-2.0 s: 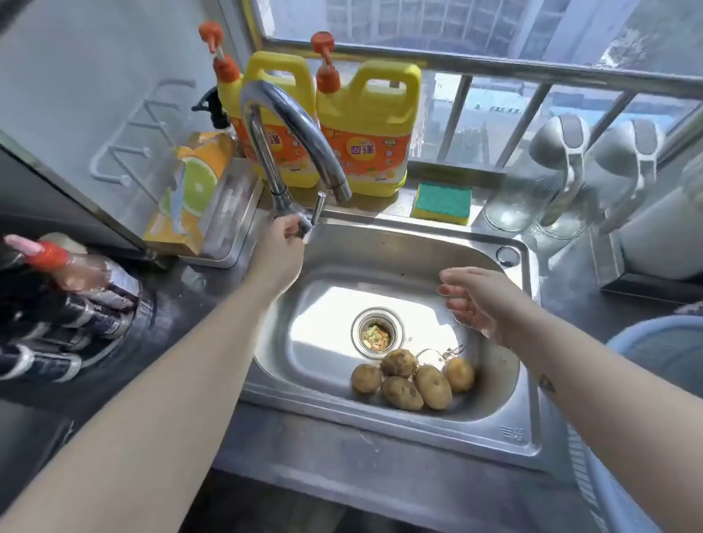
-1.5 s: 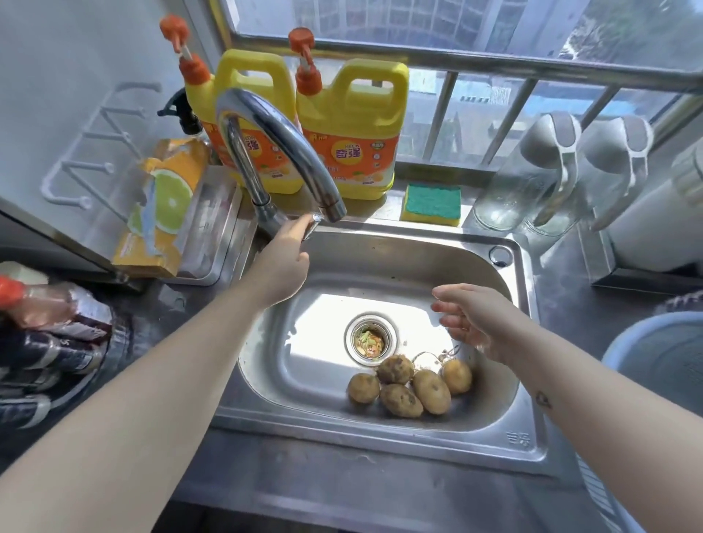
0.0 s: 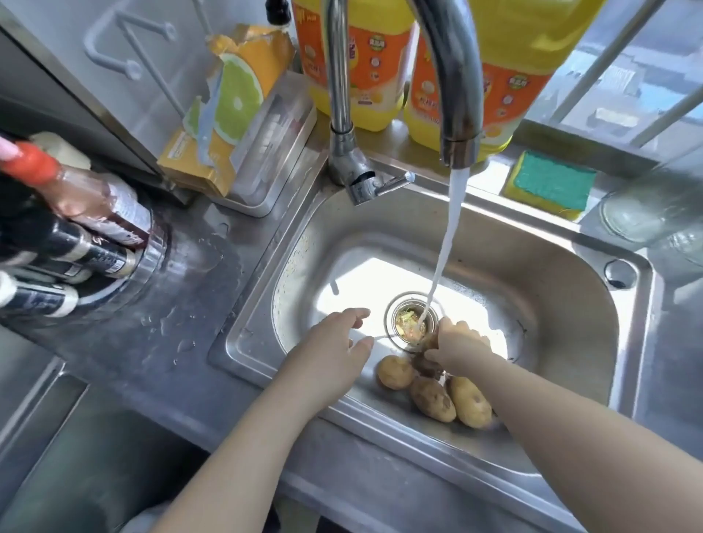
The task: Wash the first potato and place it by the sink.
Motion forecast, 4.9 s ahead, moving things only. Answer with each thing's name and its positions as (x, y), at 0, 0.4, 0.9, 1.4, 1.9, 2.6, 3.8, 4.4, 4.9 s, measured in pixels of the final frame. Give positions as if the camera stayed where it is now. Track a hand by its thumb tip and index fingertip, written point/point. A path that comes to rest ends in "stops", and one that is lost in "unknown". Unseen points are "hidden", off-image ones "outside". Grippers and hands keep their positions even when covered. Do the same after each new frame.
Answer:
yellow-brown potato: (429, 357) (440, 311) (430, 280) (433, 275) (426, 263) (433, 265) (434, 257) (443, 245) (433, 244)
left hand: (369, 334)/(372, 307) (424, 292)/(445, 298) (416, 246)/(447, 262) (435, 245)/(441, 245) (456, 255)/(434, 231) (426, 237)/(448, 253) (464, 251)/(450, 234) (421, 218)/(452, 226) (411, 210)/(424, 210)
right hand: (426, 354)/(443, 338) (429, 284)/(415, 305) (420, 265)/(413, 262) (433, 255)/(410, 241) (445, 239)/(407, 252) (423, 279)/(423, 235) (464, 223)/(424, 269) (446, 217)/(431, 267) (454, 214)/(424, 244)

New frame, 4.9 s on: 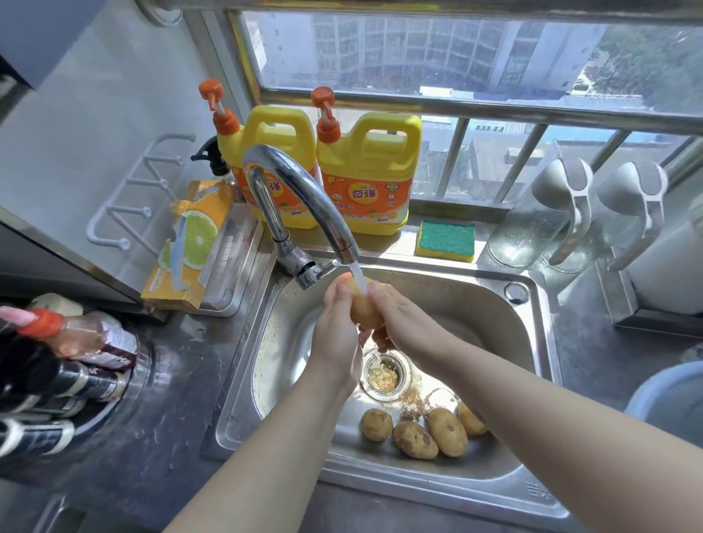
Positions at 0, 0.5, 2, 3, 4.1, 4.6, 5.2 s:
left hand: (342, 287)/(355, 282) (383, 309)/(360, 280) (334, 290)/(365, 292) (376, 318)/(368, 287) (370, 314)/(361, 281) (362, 315)/(354, 284) (379, 307)/(363, 285)
right hand: (369, 284)/(357, 309) (389, 285)/(366, 313) (354, 312)/(358, 279) (368, 291)/(350, 289) (360, 295)/(347, 302) (358, 301)/(348, 312) (369, 269)/(357, 297)

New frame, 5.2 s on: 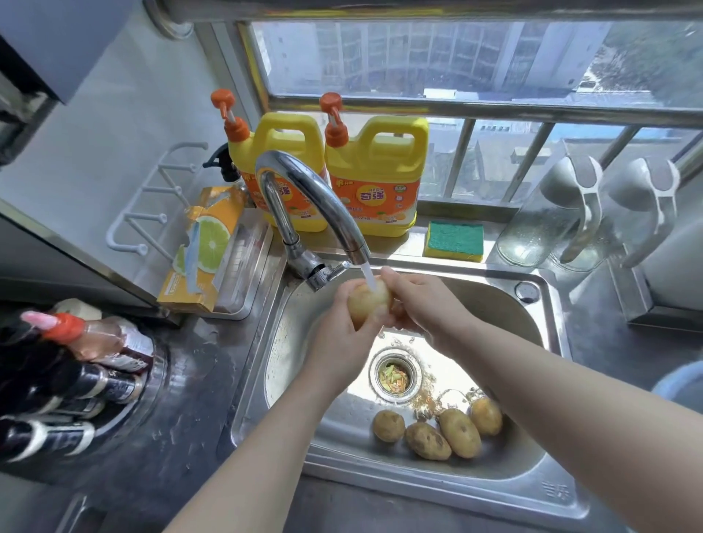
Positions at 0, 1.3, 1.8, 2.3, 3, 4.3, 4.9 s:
yellow-brown potato: (369, 303) (381, 304) (376, 307) (375, 303) (379, 302) (389, 301) (378, 306)
left hand: (390, 307)/(373, 286) (377, 301)/(386, 286) (353, 288)/(378, 299) (382, 294)/(375, 284) (377, 287)/(376, 280) (386, 277)/(394, 267) (383, 286)/(384, 274)
right hand: (379, 270)/(368, 297) (386, 281)/(373, 286) (378, 311)/(377, 280) (375, 324)/(375, 289) (382, 329)/(381, 286) (380, 331)/(381, 289) (374, 327)/(362, 284)

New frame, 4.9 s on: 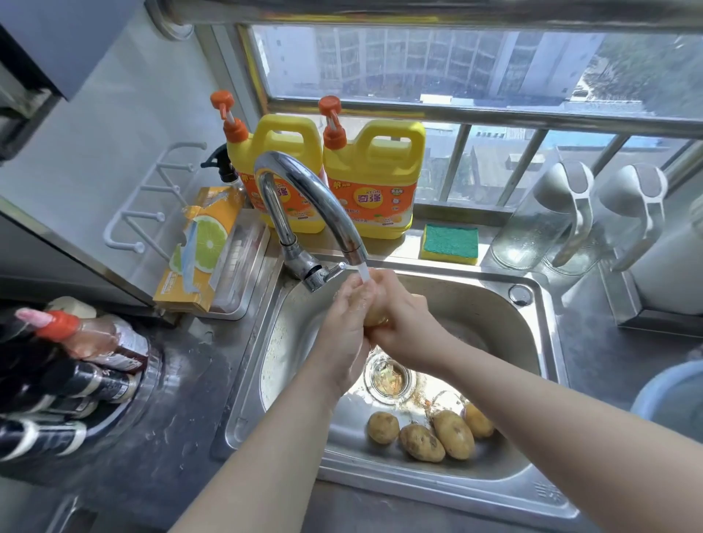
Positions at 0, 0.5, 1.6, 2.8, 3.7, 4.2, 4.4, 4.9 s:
left hand: (379, 287)/(380, 276) (360, 282)/(378, 279) (352, 288)/(356, 263) (357, 286)/(366, 270) (400, 318)/(367, 278) (398, 314)/(362, 269) (390, 315)/(362, 270) (341, 296)/(366, 296)
right hand: (370, 328)/(358, 285) (377, 328)/(367, 280) (370, 300)/(350, 312) (365, 291)/(352, 286) (365, 287)/(353, 297) (358, 299)/(350, 300) (374, 288)/(357, 291) (347, 332)/(343, 288)

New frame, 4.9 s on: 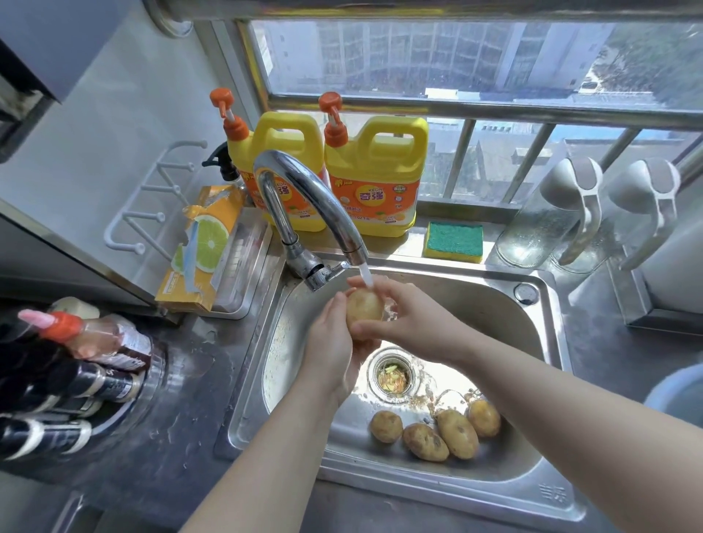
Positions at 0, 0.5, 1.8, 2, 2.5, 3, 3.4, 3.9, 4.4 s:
yellow-brown potato: (365, 311) (367, 317) (359, 317) (356, 322) (363, 320) (363, 321) (368, 317) (375, 315) (367, 310)
left hand: (343, 296)/(368, 295) (349, 302)/(364, 301) (353, 311)/(370, 325) (366, 318)/(380, 325) (345, 303)/(388, 321) (351, 297)/(382, 320) (356, 294)/(379, 314) (362, 305)/(378, 297) (352, 284)/(382, 309)
right hand: (349, 332)/(345, 288) (354, 304)/(349, 304) (354, 319)/(347, 297) (360, 301)/(347, 299) (363, 293)/(351, 302) (364, 294)/(352, 310) (374, 296)/(353, 298) (372, 284)/(357, 297) (361, 284)/(353, 289)

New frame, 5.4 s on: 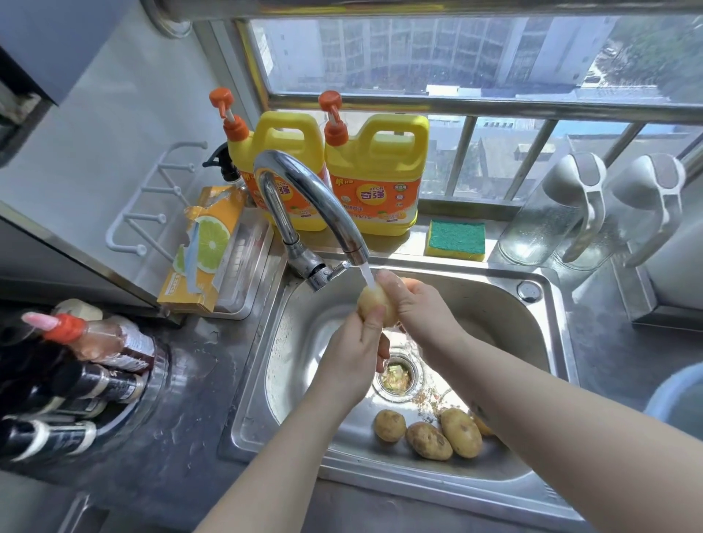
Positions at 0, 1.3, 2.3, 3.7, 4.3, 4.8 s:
yellow-brown potato: (377, 306) (380, 316) (368, 305) (365, 307) (362, 303) (356, 292)
left hand: (380, 300)/(386, 331) (369, 293)/(378, 293) (345, 285)/(365, 281) (329, 282)/(353, 285) (332, 285)/(351, 285) (336, 284)/(358, 281)
right hand: (376, 268)/(374, 301) (380, 294)/(374, 310) (363, 290)/(363, 315) (371, 283)/(354, 314) (362, 287)/(351, 310) (369, 283)/(353, 296)

